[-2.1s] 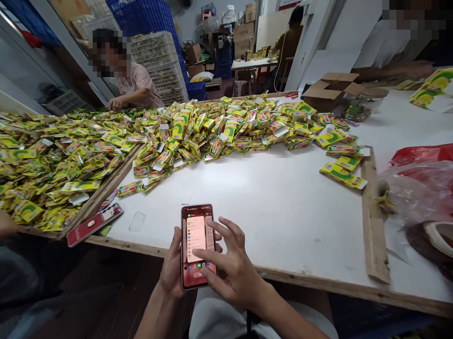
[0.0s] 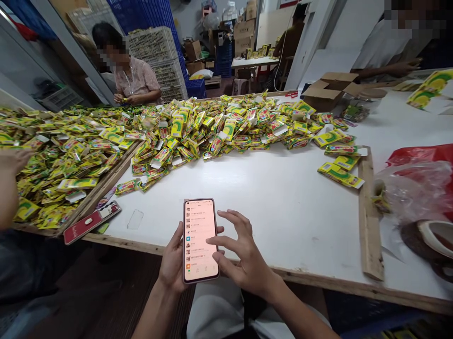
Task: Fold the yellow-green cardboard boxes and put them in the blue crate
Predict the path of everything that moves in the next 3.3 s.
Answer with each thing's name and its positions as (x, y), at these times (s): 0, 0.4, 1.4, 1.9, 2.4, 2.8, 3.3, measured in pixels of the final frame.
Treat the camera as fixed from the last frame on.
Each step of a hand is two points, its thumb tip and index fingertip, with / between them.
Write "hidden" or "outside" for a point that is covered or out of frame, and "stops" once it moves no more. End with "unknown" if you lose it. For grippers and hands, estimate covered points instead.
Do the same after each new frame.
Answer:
smartphone with lit screen: (200, 240) (202, 239) (200, 231) (198, 230) (201, 228) stops
left hand: (186, 224)/(212, 217) (187, 223)/(214, 216) (192, 236)/(201, 218) (190, 250)/(196, 217) (200, 255)/(203, 217) (206, 259)/(205, 217) (208, 258)/(208, 218)
right hand: (220, 251)/(210, 241) (218, 249)/(207, 238) (239, 236)/(234, 222) (260, 237)/(255, 226) stops

